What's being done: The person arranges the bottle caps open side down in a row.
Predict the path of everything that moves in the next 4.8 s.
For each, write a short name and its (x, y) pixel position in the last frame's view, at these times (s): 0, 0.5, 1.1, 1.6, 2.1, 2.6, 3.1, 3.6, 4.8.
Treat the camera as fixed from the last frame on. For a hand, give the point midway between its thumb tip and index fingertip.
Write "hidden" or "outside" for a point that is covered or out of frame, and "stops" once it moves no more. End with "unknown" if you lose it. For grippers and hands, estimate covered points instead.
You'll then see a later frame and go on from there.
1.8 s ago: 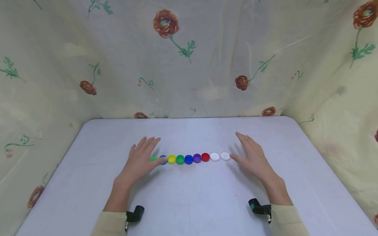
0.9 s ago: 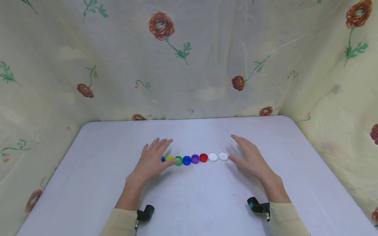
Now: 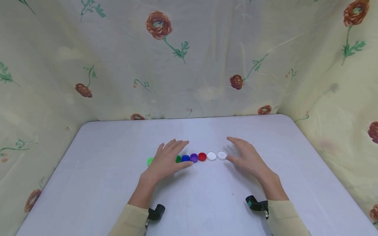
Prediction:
left hand: (195, 150) (204, 151) (213, 152) (217, 152) (220, 151) (224, 152) stops

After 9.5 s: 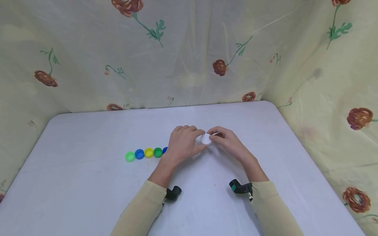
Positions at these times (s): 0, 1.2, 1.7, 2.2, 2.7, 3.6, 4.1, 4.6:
right hand: (211, 134) (212, 140) stops

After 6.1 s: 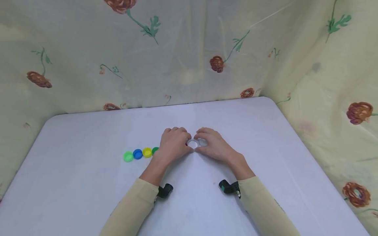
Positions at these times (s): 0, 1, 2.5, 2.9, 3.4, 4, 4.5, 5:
white bottle cap: (193, 144) (193, 144) (201, 150) (201, 150) (201, 149) (200, 146) (199, 144) (198, 142)
left hand: (196, 142) (197, 141) (202, 147) (203, 148) (203, 148) (202, 144) (202, 142) (201, 140)
right hand: (199, 142) (200, 142) (207, 145) (207, 148) (206, 147) (205, 145) (205, 143) (205, 141)

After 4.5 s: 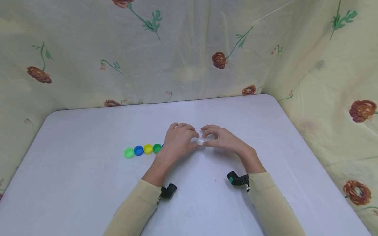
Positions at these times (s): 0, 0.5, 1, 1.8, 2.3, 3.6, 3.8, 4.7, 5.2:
right hand: (207, 140) (207, 138) (206, 137) (206, 134) (206, 135) (204, 132) (204, 131) (204, 134) (204, 136)

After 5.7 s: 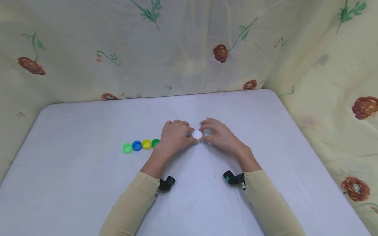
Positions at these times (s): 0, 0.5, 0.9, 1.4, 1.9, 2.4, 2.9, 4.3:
left hand: (199, 135) (200, 135) (198, 135) (198, 134) (192, 134) (189, 136) stops
right hand: (205, 134) (205, 135) (204, 135) (204, 134) (202, 134) (198, 135) (192, 134) (191, 137)

